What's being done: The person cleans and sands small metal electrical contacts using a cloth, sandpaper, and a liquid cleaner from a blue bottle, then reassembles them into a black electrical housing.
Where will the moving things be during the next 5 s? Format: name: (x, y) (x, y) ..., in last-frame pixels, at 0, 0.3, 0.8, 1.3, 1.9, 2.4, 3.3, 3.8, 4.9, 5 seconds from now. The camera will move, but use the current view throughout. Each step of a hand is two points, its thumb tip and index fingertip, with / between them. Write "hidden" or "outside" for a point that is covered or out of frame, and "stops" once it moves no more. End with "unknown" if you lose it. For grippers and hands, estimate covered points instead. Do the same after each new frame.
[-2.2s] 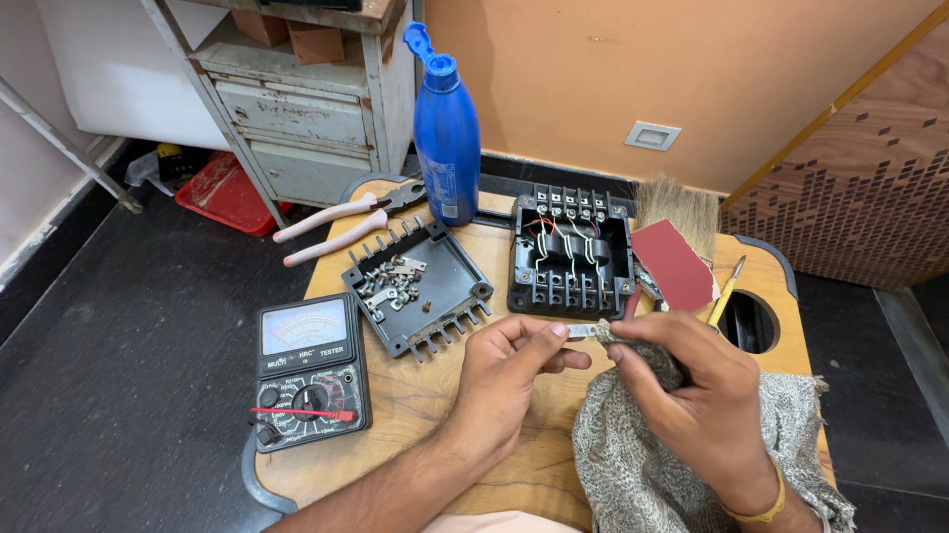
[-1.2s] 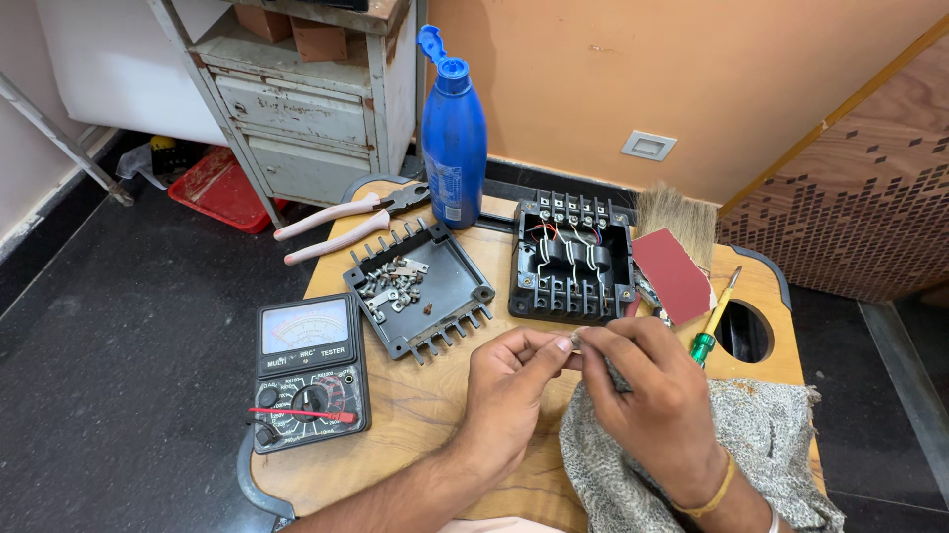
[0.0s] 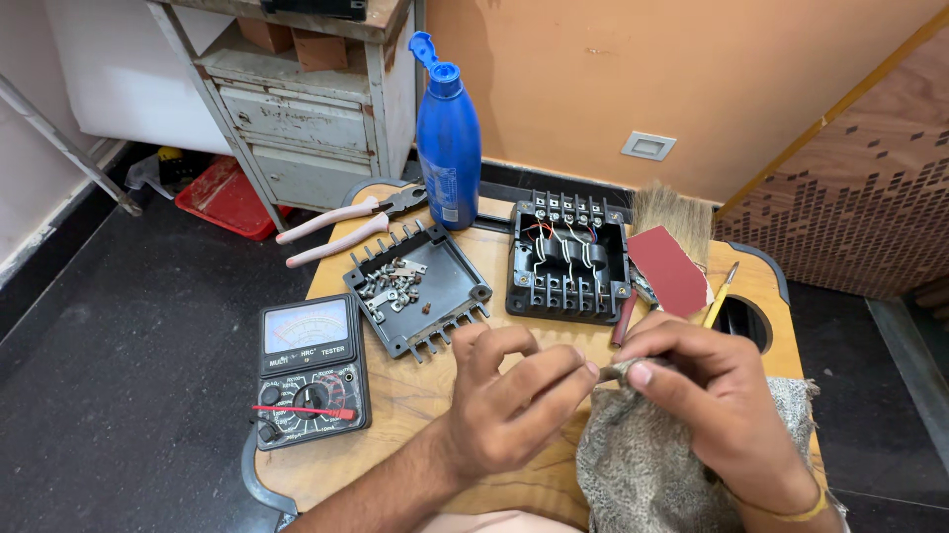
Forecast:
small flat metal contact strip: (608, 373) (607, 382) (604, 366) (587, 361) (580, 349) (582, 355) (589, 363) hidden (633, 342) (633, 340)
left hand: (580, 390)/(589, 369) (579, 401)/(595, 384) (585, 376)/(582, 374) (573, 370)/(569, 368) (561, 351)/(566, 358) (568, 358)/(571, 364) (571, 365)/(566, 366) (594, 383)/(587, 372) (565, 347)/(566, 349) (570, 347)/(569, 352)
right hand: (640, 372)/(627, 363) (623, 394)/(615, 386) (627, 374)/(623, 349) (603, 376)/(615, 364) (602, 364)/(600, 346) (604, 369)/(596, 346) (653, 370)/(644, 355) (648, 388)/(632, 343) (635, 361)/(616, 347) (637, 356)/(618, 356)

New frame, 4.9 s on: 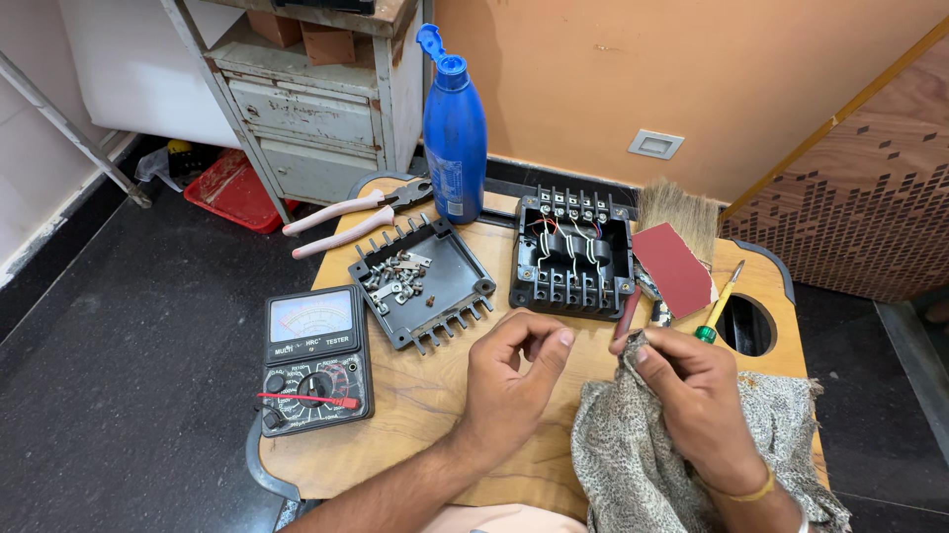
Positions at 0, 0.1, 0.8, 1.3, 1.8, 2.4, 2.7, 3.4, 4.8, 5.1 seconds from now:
small flat metal contact strip: (635, 338) (634, 336) (625, 341) (610, 352) (631, 334) (641, 329) (636, 326) hidden (610, 387) (621, 374)
left hand: (566, 341)/(567, 343) (571, 341)/(570, 346) (594, 350)/(595, 339) (602, 339)/(600, 326) (595, 359)/(598, 353) (618, 433)/(597, 430) (613, 429)/(589, 421) (606, 371)/(606, 366) (612, 402)/(583, 387) (624, 391)/(621, 373)
right hand: (636, 357)/(617, 343) (638, 352)/(620, 352) (639, 348)/(621, 374) (615, 372)/(604, 366) (650, 346)/(632, 380) (645, 344)/(624, 343) (658, 333)/(634, 355) (651, 406)/(650, 387) (621, 399)/(614, 382) (641, 376)/(644, 363)

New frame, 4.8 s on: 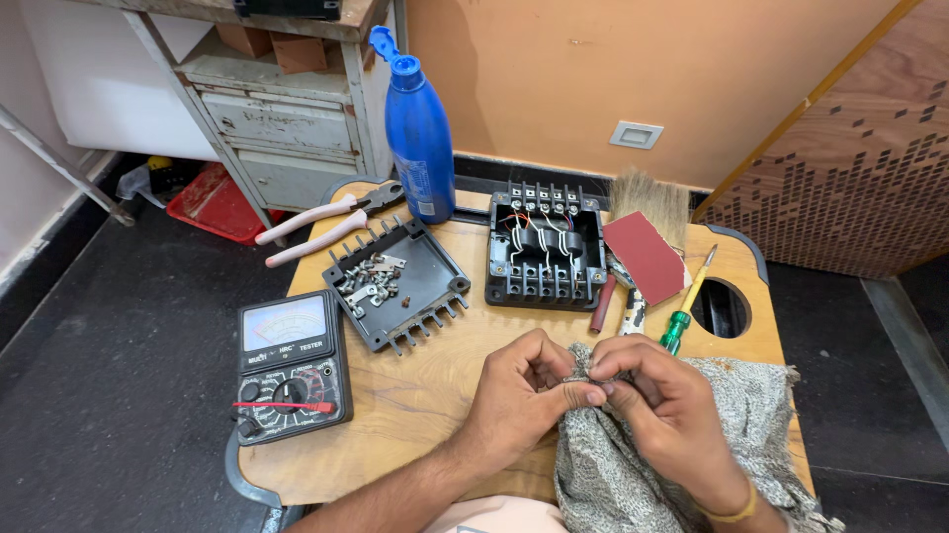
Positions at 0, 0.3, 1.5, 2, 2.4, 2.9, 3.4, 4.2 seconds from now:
small flat metal contact strip: (590, 381) (601, 367) (617, 361) (606, 377) (609, 377) (576, 332) (597, 366) (602, 369)
left hand: (593, 395)/(565, 382) (604, 384)/(601, 366) (612, 372)/(607, 360) (594, 376)/(588, 380) (596, 378)/(591, 378) (559, 334)/(561, 345) (591, 376)/(596, 381) (593, 373)/(595, 365)
right hand: (602, 392)/(594, 375) (622, 368)/(624, 355) (628, 368)/(623, 356) (614, 386)/(621, 381) (621, 386)/(622, 375) (674, 347)/(672, 330) (608, 376)/(606, 358) (607, 380)/(605, 364)

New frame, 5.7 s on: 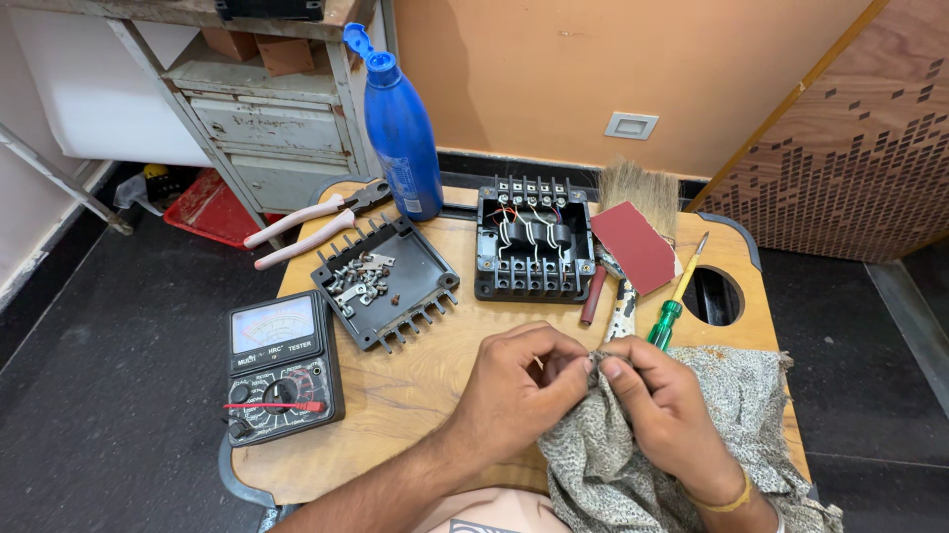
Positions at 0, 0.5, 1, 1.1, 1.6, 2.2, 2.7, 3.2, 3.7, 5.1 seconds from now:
small flat metal contact strip: (595, 360) (557, 334) (579, 337) (586, 352) (587, 336) (582, 339) (548, 313) (574, 345) (583, 374) hidden
left hand: (584, 367)/(581, 365) (540, 332)/(544, 337) (557, 342)/(560, 334) (567, 367)/(568, 351) (580, 350)/(574, 359) (577, 353)/(569, 363) (531, 326)/(547, 341) (556, 361)/(570, 371) (568, 384)/(560, 395) (583, 390)/(553, 405)
right hand: (608, 363)/(598, 369) (607, 369)/(627, 398) (621, 358)/(601, 330) (637, 326)/(584, 359) (600, 327)/(599, 355) (604, 320)/(609, 351) (687, 275)/(692, 285) (597, 388)/(617, 367) (611, 383)/(616, 338) (614, 384)/(615, 390)

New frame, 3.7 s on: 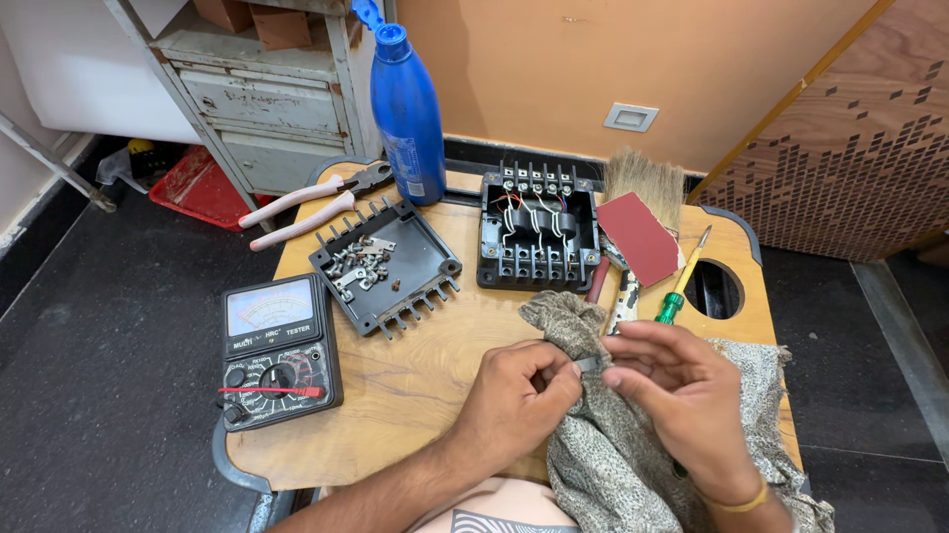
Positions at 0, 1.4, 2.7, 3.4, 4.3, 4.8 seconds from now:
small flat metal contact strip: (589, 364) hidden hidden hidden hidden (555, 328)
left hand: (574, 374)/(566, 384) (590, 379)/(558, 394) (582, 376)/(580, 374) (586, 374)/(590, 373) (590, 369)/(590, 379) (537, 317)/(544, 331)
right hand: (616, 374)/(621, 329) (618, 375)/(618, 381) (605, 378)/(600, 371) (611, 377)/(602, 375) (610, 377)/(600, 379) (633, 423)/(643, 415)

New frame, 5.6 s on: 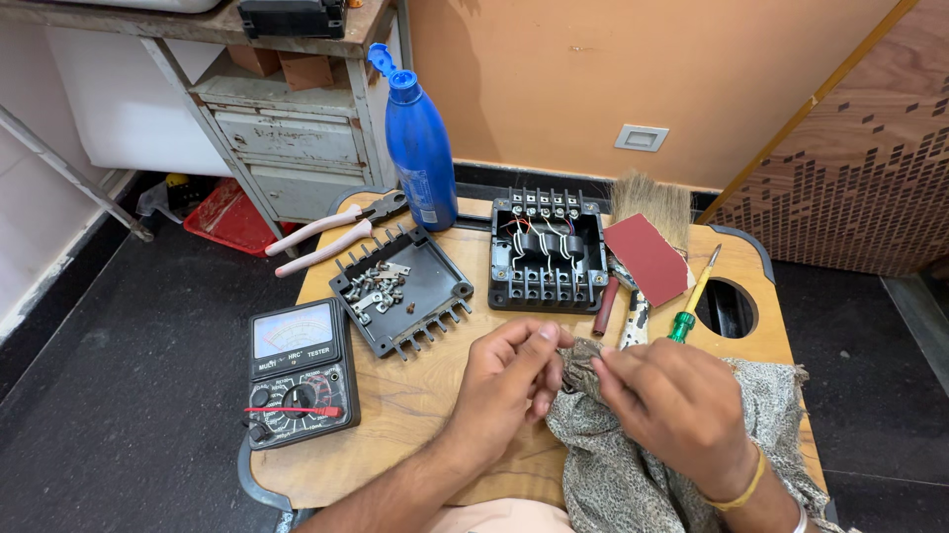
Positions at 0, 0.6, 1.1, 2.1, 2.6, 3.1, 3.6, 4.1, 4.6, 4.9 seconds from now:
small flat metal contact strip: (571, 339) (592, 360) (601, 364) (654, 228) (636, 275) (631, 279) (631, 287) (599, 281) (570, 275) (573, 274)
left hand: (547, 335)/(567, 348) (573, 353)/(585, 358) (585, 383)/(584, 374) (550, 331)/(534, 323) (522, 281)/(532, 277) (553, 260)/(577, 271) (558, 261)/(569, 273) (560, 256)/(569, 269) (548, 266)/(564, 271) (557, 269)/(568, 273)
right hand: (595, 363)/(612, 353) (609, 374)/(603, 360) (619, 361)/(609, 353) (680, 214)/(669, 217) (646, 256)/(642, 251) (633, 266)/(633, 260) (634, 270)/(615, 269) (580, 286)/(584, 285) (569, 279)/(574, 289) (576, 275)/(575, 287)

